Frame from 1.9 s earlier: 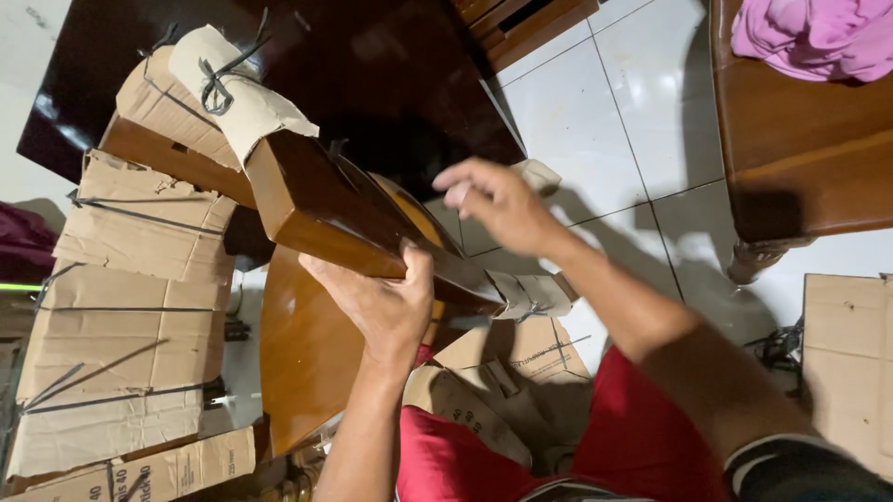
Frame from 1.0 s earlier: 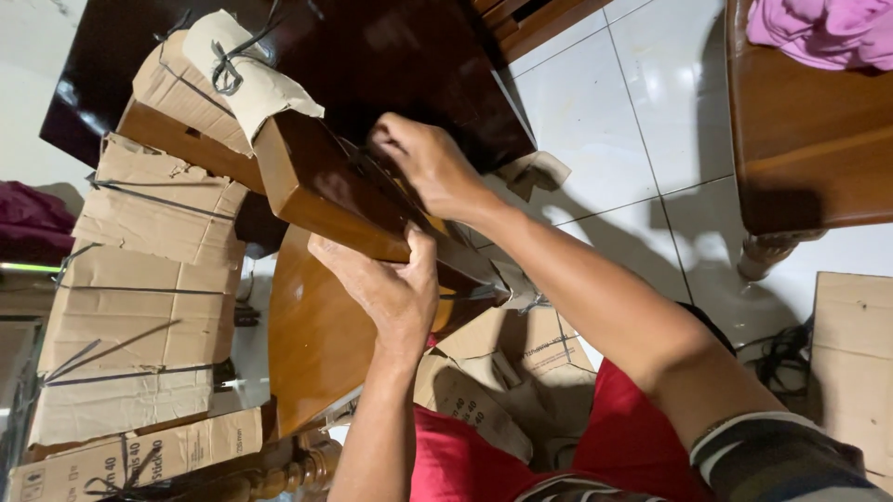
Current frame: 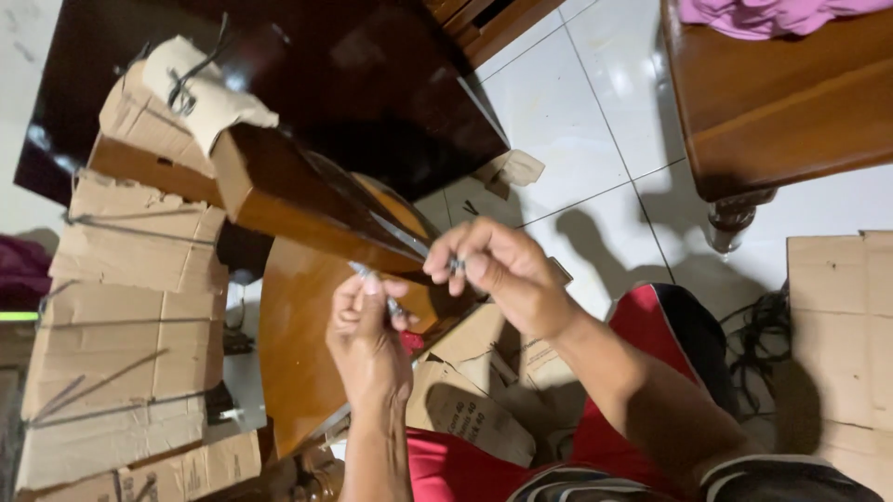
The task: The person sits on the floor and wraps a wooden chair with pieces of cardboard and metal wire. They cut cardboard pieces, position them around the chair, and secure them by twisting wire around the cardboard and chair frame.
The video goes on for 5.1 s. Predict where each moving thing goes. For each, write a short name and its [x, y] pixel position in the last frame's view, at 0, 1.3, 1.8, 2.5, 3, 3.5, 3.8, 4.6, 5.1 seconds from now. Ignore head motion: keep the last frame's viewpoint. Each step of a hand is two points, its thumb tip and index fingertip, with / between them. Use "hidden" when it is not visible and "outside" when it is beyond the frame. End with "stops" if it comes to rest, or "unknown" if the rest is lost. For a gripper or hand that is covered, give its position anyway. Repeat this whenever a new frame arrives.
black plastic tie strap: [405, 240] [320, 315] [320, 315] hidden hidden hidden hidden hidden hidden
left hand: [368, 281]/[368, 277] [339, 307]/[340, 291] [359, 340]/[347, 327] [370, 335]/[354, 323] [351, 341]/[346, 326] [329, 381]/[320, 363] [336, 459]/[348, 446] outside outside
right hand: [467, 257]/[460, 267] [521, 250]/[516, 230] [478, 394]/[479, 382] [491, 433]/[491, 422] [574, 395]/[559, 382] [538, 440]/[541, 427] [536, 438]/[548, 424] [541, 422]/[546, 421] [565, 420]/[569, 420]

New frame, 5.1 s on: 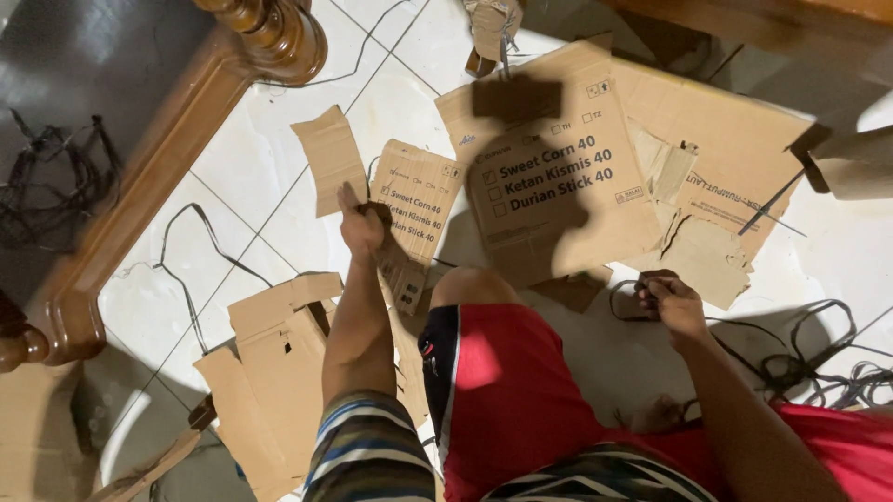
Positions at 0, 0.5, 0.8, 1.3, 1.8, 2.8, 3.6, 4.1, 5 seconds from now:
small plain cardboard scrap: [329, 158] [412, 157] [567, 160] [737, 219] [690, 322] stops
long printed cardboard piece: [413, 216] [413, 216] [413, 216] [413, 216] [422, 215] [474, 174] [886, 154] [861, 212] [711, 276]
left hand: [367, 210]/[343, 182] [359, 178]/[352, 166] [532, 164]/[511, 103] [783, 181]/[776, 201] [402, 176]/[392, 174] [437, 216]/[443, 216] [705, 161]/[711, 156] [860, 231]/[787, 193] [740, 258]/[739, 237]
right hand: [651, 282]/[646, 282] [633, 248]/[634, 245] [645, 222]/[650, 176] [771, 306]/[773, 364] [745, 299]/[764, 270] [678, 282]/[666, 259] [883, 222]/outside [878, 246]/[889, 234] [770, 275]/[775, 260]

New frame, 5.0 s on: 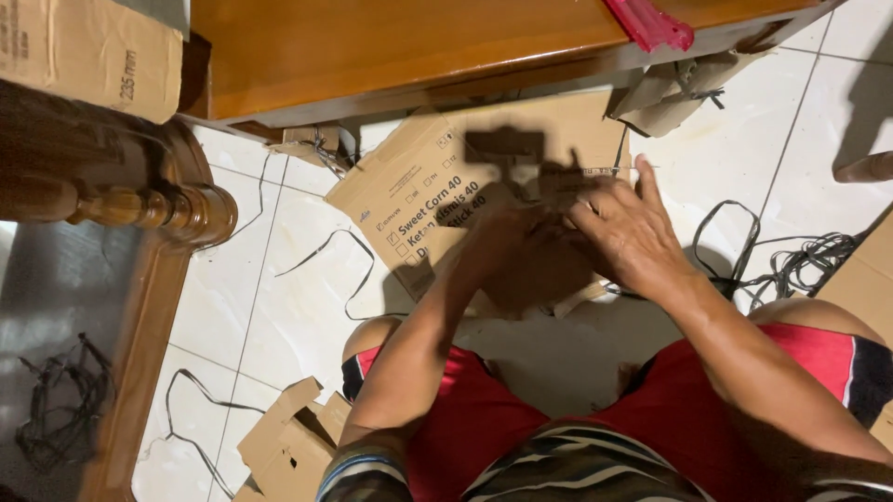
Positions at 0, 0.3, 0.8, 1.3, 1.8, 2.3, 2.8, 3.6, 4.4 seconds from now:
long printed cardboard piece: [547, 251] [562, 241] [556, 253] [565, 252] [578, 262] [624, 237] [718, 164] outside outside
left hand: [552, 228]/[552, 211] [507, 207]/[504, 194] [516, 243]/[513, 198] [480, 222]/[506, 205] [526, 221]/[522, 231] [540, 229]/[531, 225] [562, 223]/[554, 247] [688, 206]/[658, 221] outside/[876, 8]
right hand: [583, 231]/[577, 219] [606, 204]/[617, 201] [609, 206]/[619, 210] [618, 200]/[629, 208] [631, 204]/[641, 213] [665, 179]/[694, 154] [786, 150]/[773, 125] outside outside

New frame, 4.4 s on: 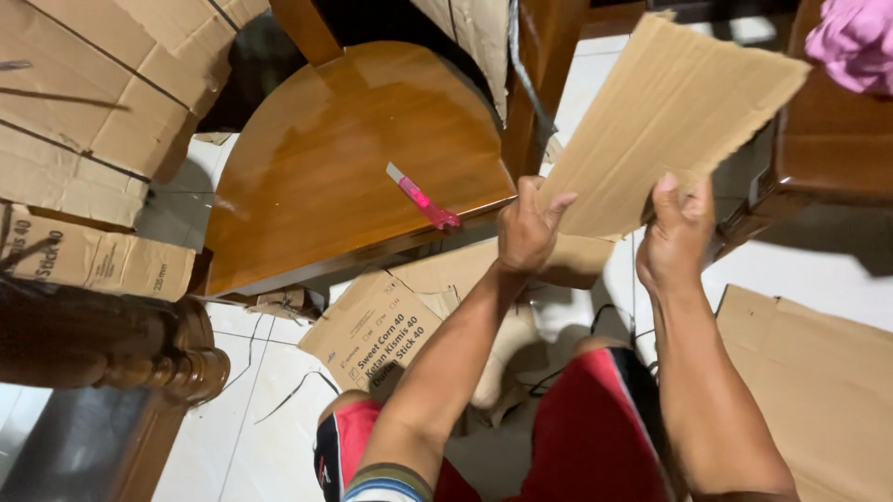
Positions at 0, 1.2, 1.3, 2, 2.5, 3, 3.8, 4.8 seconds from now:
black plastic tie strap: [527, 84] [527, 84] [527, 84] [527, 84] [527, 84] [526, 63] [520, 46] [512, 21]
long printed cardboard piece: [656, 139] [585, 53] [576, 52] [539, 47] [542, 47] [545, 30] [553, 8] [546, 44]
left hand: [573, 198]/[542, 185] [510, 112]/[501, 88] [516, 101]/[513, 61] [568, 76]/[511, 58] [554, 90]/[506, 57] [550, 69]/[508, 38] [521, 69]/[503, 25] [543, 98]/[501, 41]
right hand: [669, 169]/[693, 139] [615, 78]/[622, 56] [611, 89]/[615, 71] [563, 89]/[546, 68] [534, 15]/outside [602, 15]/[594, 19] [520, 68]/[549, 77] [558, 6]/[569, 59]

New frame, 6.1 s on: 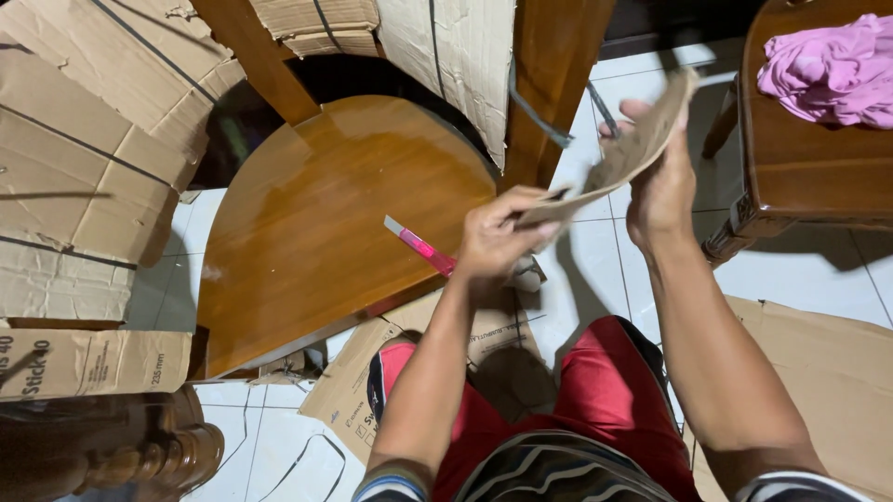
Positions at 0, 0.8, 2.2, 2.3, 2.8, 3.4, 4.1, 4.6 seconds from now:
long printed cardboard piece: [614, 167] [540, 188] [595, 150] [592, 138] [577, 88] [552, 89] stops
left hand: [554, 233]/[554, 206] [451, 246]/[428, 210] [533, 161]/[545, 174] [521, 151]/[532, 168] [512, 134]/[516, 130] [519, 131]/[511, 105] [524, 117]/[517, 87] [577, 119]/[524, 77]
right hand: [684, 114]/[629, 102] [675, 194]/[685, 161] [640, 94]/[690, 31] [627, 84]/[680, 19] [573, 76]/[707, 11] [546, 102]/[578, 69] [532, 108]/[583, 66] [570, 155]/[568, 78]

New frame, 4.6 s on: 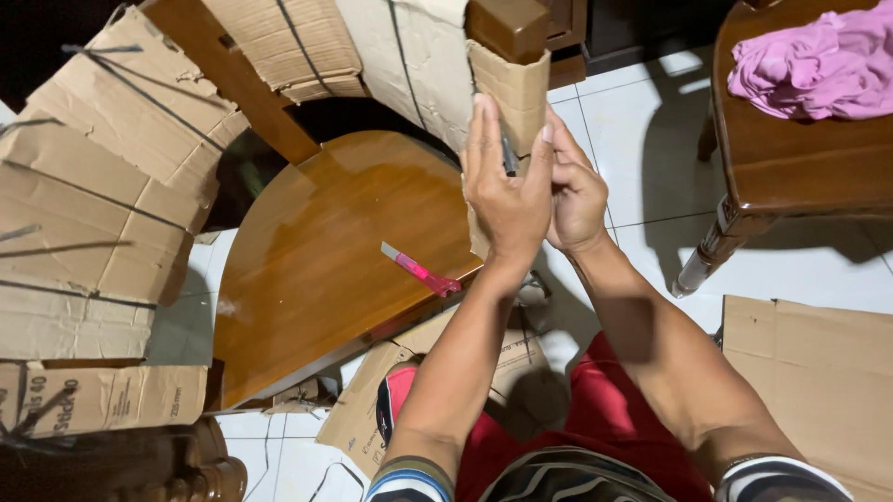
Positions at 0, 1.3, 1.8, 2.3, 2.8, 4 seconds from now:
black plastic tie strap: [508, 156] [508, 156] [521, 64] [511, 156] [506, 133] [512, 135]
long printed cardboard piece: [513, 112] [506, 105] [536, 92] [525, 104] [497, 117] [475, 127]
left hand: [541, 134]/[487, 101] [508, 145]/[472, 128] [524, 120]/[476, 107] [547, 136]/[456, 124] [519, 140]/[483, 119] [521, 148]/[529, 135]
right hand: [541, 167]/[534, 98] [547, 134]/[516, 113] [550, 74]/[535, 88] [506, 186]/[525, 158] [529, 140]/[534, 167] [579, 152]/[576, 134]

